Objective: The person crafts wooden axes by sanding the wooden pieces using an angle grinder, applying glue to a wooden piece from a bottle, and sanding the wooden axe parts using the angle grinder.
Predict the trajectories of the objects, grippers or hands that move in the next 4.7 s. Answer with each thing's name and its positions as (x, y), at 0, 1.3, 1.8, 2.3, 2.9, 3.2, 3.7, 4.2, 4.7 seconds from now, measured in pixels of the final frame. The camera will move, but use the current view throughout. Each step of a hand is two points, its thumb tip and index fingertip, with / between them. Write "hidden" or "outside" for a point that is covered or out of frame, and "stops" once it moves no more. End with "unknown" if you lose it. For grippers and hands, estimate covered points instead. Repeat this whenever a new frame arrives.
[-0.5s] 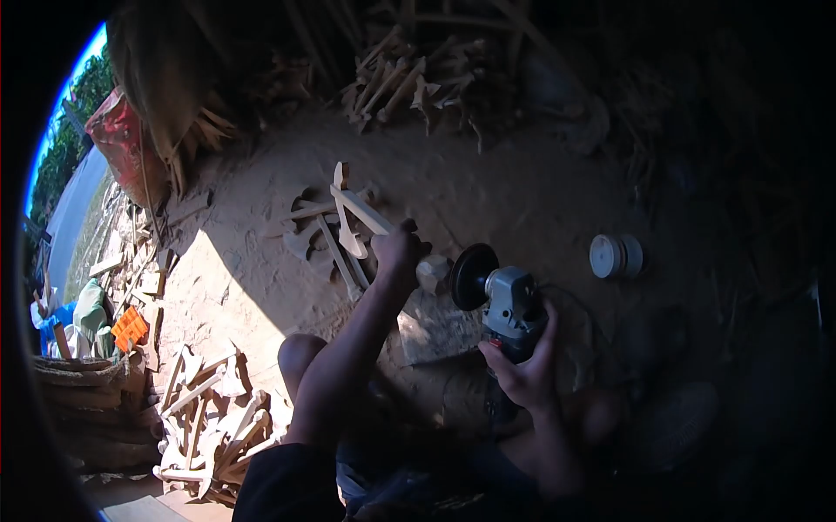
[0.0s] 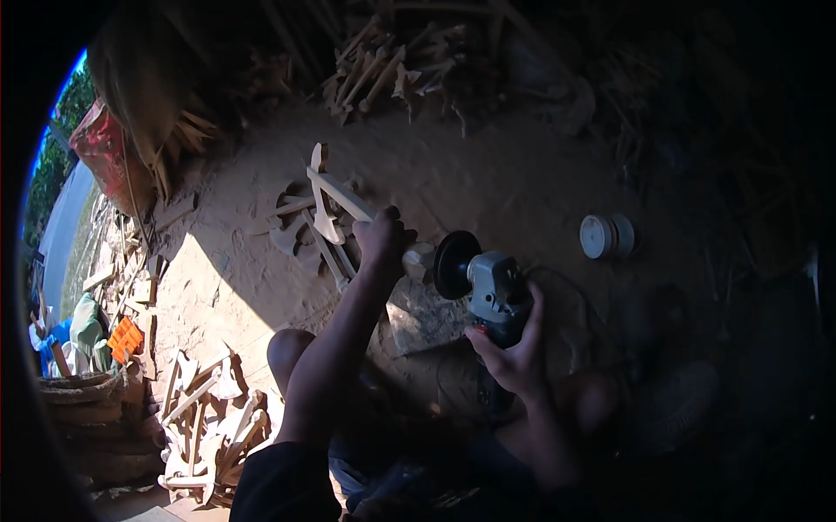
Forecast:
double-bladed wooden axe: (361, 213) (355, 209) (374, 205) (475, 238) (474, 215) (347, 186) (362, 260) (373, 261) (372, 266)
angle grinder with sanding disc: (496, 308) (513, 311) (537, 326) (614, 340) (618, 341) (561, 325) (473, 350) (463, 343) (463, 346)
left hand: (396, 212)/(386, 218) (387, 207)/(382, 211) (402, 214)/(395, 217) (460, 275)/(449, 267) (469, 259)/(467, 264) (369, 183)/(372, 192) (399, 267)/(396, 274) (411, 274)/(405, 283) (407, 269)/(405, 273)
right hand: (475, 331)/(521, 279) (489, 332)/(527, 283) (535, 343)/(530, 295) (635, 339)/(625, 299) (631, 345)/(627, 306) (550, 325)/(576, 302) (452, 346)/(484, 325) (444, 338)/(476, 318) (444, 341)/(478, 321)

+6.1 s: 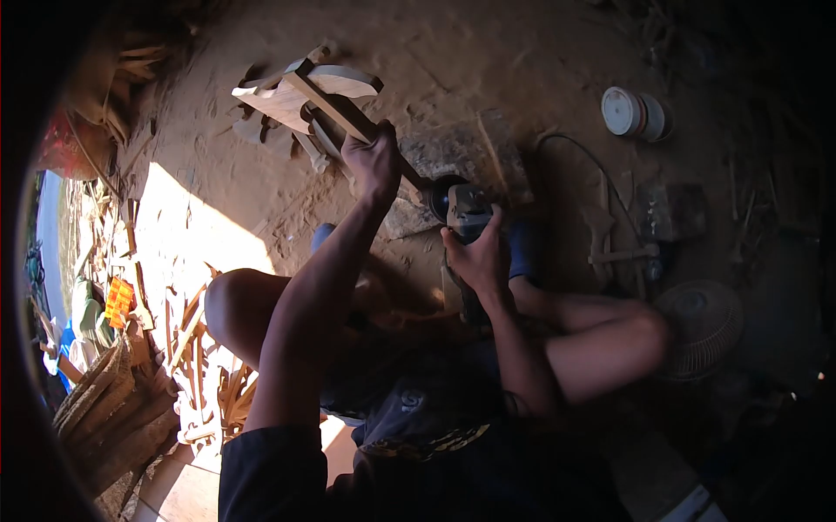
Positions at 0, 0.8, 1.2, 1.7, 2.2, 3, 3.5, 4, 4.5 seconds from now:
double-bladed wooden axe: (353, 124) (336, 130) (338, 132) (340, 127) (338, 129) (348, 122) (424, 126) (421, 111) (428, 169)
angle grinder with sanding disc: (469, 235) (474, 232) (472, 232) (471, 232) (485, 230) (469, 230) (576, 235) (593, 250) (584, 251)
left hand: (388, 122)/(382, 136) (369, 123)/(361, 137) (369, 125)/(360, 139) (374, 122)/(363, 134) (372, 125)/(361, 135) (383, 123)/(374, 134) (415, 148)/(407, 142) (431, 130)/(416, 148) (431, 184)/(420, 168)
right hand: (445, 233)/(492, 207) (452, 228)/(494, 203) (451, 230)/(496, 203) (449, 231)/(495, 201) (460, 227)/(508, 204) (447, 233)/(497, 203) (565, 223)/(606, 221) (586, 236)/(620, 234) (578, 238)/(613, 226)

